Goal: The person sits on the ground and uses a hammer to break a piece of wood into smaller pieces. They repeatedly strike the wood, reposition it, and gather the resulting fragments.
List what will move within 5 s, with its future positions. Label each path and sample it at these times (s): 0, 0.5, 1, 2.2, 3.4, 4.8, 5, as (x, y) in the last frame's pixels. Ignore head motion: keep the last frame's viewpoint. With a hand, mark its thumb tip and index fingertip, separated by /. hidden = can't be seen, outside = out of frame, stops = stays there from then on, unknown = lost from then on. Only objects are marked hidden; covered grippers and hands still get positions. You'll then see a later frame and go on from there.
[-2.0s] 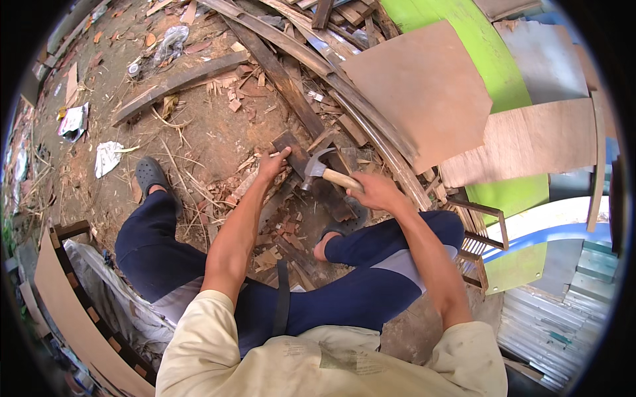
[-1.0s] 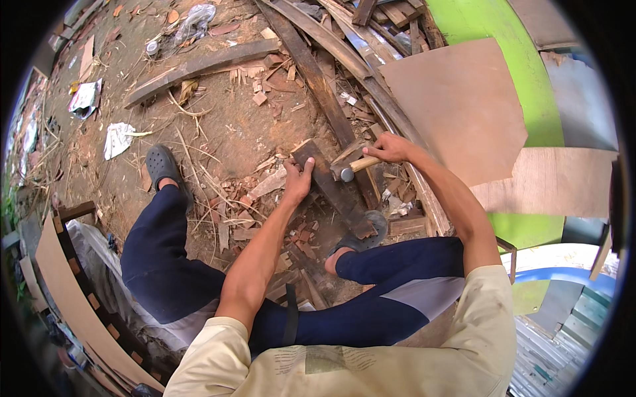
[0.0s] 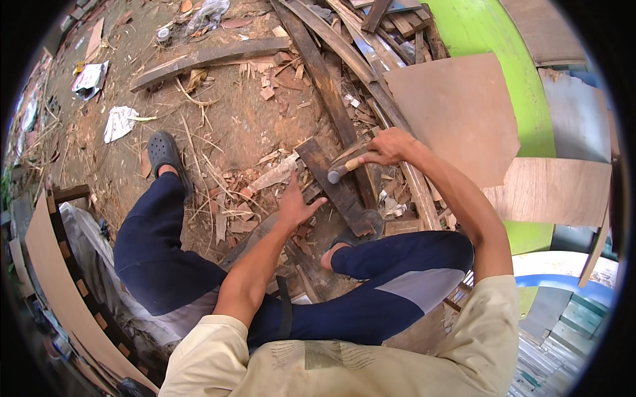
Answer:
claw hammer with wooden handle: (352, 165) (358, 165) (355, 166) (345, 172) (356, 170) (325, 183) (325, 179)
long weathered wooden beam: (278, 216) (285, 213) (285, 212) (288, 213) (313, 220) stops
left hand: (324, 199)/(292, 169) (337, 209)/(303, 167) (342, 206)/(303, 169) (302, 209)/(292, 195) (352, 178)/(342, 175) (328, 190)/(322, 187) (332, 186)/(325, 176)
right hand: (361, 163)/(381, 156) (367, 164)/(383, 152) (365, 168)/(378, 156) (355, 174)/(374, 159) (401, 136)/(374, 154) (378, 128)/(347, 113) (346, 128)/(332, 131)

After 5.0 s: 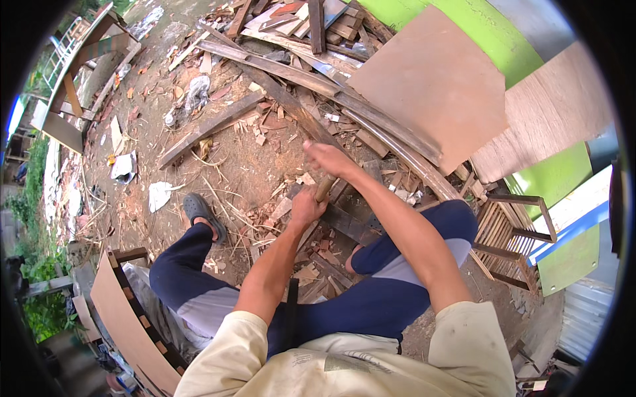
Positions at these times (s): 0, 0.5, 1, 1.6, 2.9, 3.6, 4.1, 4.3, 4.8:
claw hammer with wooden handle: (321, 192) (325, 196) (331, 168) (327, 163) (328, 168) (309, 178) (310, 184) (303, 186) (284, 192)
long weathered wooden beam: (307, 232) (304, 236) (300, 208) stops
short dark wooden plank: (340, 218) (340, 218) (340, 218) (340, 218) (340, 218) (340, 218) (340, 218) (340, 218) (326, 176)
left hand: (329, 196)/(321, 189) (303, 255)/(290, 241) (298, 223)/(288, 214) (334, 165)/(326, 151) (338, 166)/(331, 173) (322, 176)/(313, 168) (322, 179)/(318, 174) (314, 186)/(310, 184) (301, 183)/(303, 185)
right hand: (301, 143)/(304, 150) (328, 192)/(336, 192) (342, 157)/(347, 158) (324, 142)/(339, 142) (350, 78)/(329, 81) (315, 117)/(311, 111) (325, 107)/(320, 93) (273, 162)/(272, 140) (314, 163)/(315, 150)

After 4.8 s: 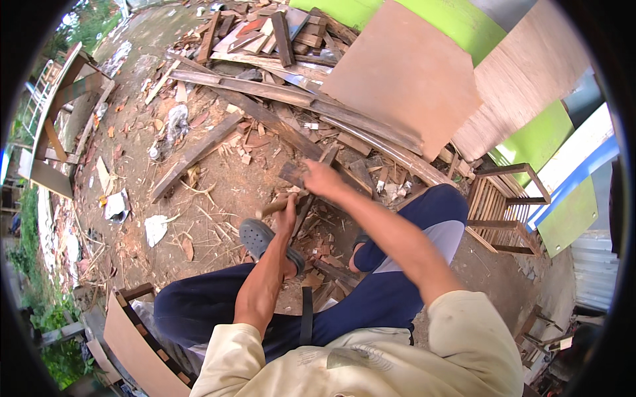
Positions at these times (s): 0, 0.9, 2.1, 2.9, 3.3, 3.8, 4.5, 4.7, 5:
claw hammer with wooden handle: (278, 206) (230, 242) (322, 244) (343, 212) (331, 218) (299, 206) (300, 210) (301, 218) (310, 218)
long weathered wooden beam: (300, 218) (300, 218) (300, 218) (287, 229) (286, 225) (246, 220) (248, 249) (259, 255) (256, 249)
short dark wooden plank: (316, 185) (326, 204) (310, 164) stops
left hand: (293, 195)/(296, 197) (237, 230)/(244, 238) (330, 251)/(321, 251) (286, 246)/(269, 240) (280, 254)/(268, 240) (243, 231)/(231, 219) (258, 285)/(244, 276) (279, 288)/(254, 280) (271, 275)/(258, 274)
right hand: (302, 173)/(301, 161) (276, 208)/(282, 205) (333, 239)/(314, 221) (353, 211)/(354, 206) (346, 216)/(345, 210) (315, 208)/(311, 204) (315, 214)/(312, 207) (318, 219)/(314, 213) (326, 218)/(324, 213)

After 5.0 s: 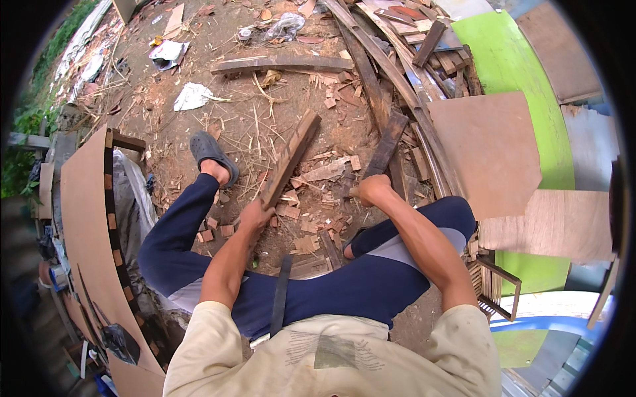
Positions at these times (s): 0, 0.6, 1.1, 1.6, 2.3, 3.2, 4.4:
claw hammer with wooden handle: (355, 192) (374, 207) (372, 200) (379, 169) (370, 119) (367, 115) (355, 119)
long weathered wooden beam: (277, 181) (295, 180) (306, 185) (310, 182) (307, 181) (309, 180) (311, 177)
left hand: (274, 213)/(261, 203) (298, 194)/(281, 179) (312, 198)/(295, 180) (314, 196)/(302, 176) stops
right hand: (370, 202)/(368, 196) (385, 218)/(389, 213) (379, 212)/(388, 203) (378, 179)/(380, 183) (366, 118)/(365, 125) (361, 117)/(363, 125) (354, 131)/(359, 121)

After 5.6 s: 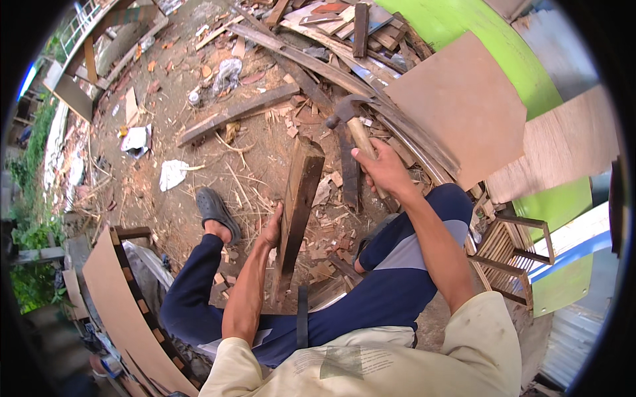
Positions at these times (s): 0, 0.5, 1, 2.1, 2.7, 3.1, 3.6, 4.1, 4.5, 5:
claw hammer with wooden handle: (361, 138) (374, 133) (389, 147) (428, 160) (406, 172) (407, 178) (411, 172) (411, 172) (414, 177) (413, 188)
long weathered wooden beam: (294, 218) (309, 202) (320, 206) (331, 208) (331, 215) (331, 214) (331, 213) stops
left hand: (277, 203)/(297, 210) (310, 208)/(309, 209) (317, 214)/(318, 216) (354, 207)/(341, 191) (357, 209)/(343, 193) (355, 209)/(343, 192) (355, 208)/(342, 191) (356, 210)/(344, 193) (355, 201)/(343, 184) (359, 204)/(344, 188)
right hand: (353, 151)/(358, 151) (371, 153)/(362, 144) (384, 173)/(371, 158) (420, 173)/(427, 167) (403, 185)/(411, 175) (403, 192)/(412, 184) (409, 186)/(417, 178) (406, 187)/(415, 174) (409, 186)/(416, 182) (409, 205)/(415, 201)

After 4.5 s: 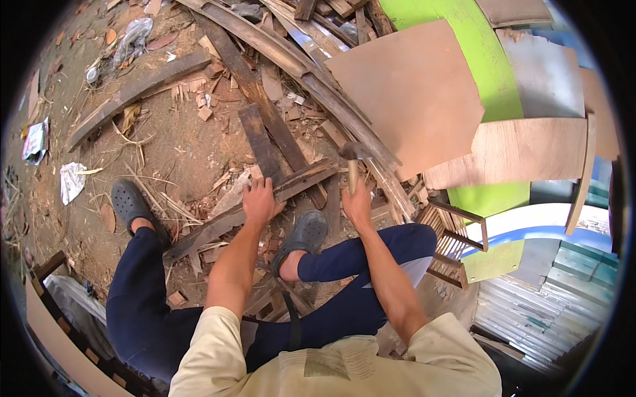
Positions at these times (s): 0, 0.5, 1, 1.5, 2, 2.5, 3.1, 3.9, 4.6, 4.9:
claw hammer with wooden handle: (353, 172) (351, 183) (324, 201) (334, 195) (363, 182) (302, 175) (271, 203) (330, 228) (360, 192) (338, 193)
long weathered wooden beam: (254, 206) (250, 209) (228, 212) (236, 211) (224, 203) (175, 223) (214, 247) (248, 194) (129, 198) (128, 195)
left hand: (282, 195)/(267, 176) (286, 199)/(268, 180) (220, 226)/(229, 233) (202, 220)/(209, 219) (222, 201)/(222, 201) (210, 251)/(183, 217) (227, 279)/(197, 246) (195, 224)/(216, 214) (103, 204)/(107, 244) (118, 211)/(115, 217)
right hand: (347, 182)/(356, 176) (346, 202)/(352, 196) (316, 217)/(319, 216) (323, 201)/(325, 201) (346, 177)/(347, 179) (266, 216)/(280, 184) (249, 229)/(249, 208) (329, 227)/(319, 212) (353, 185)/(340, 177) (325, 195)/(316, 191)

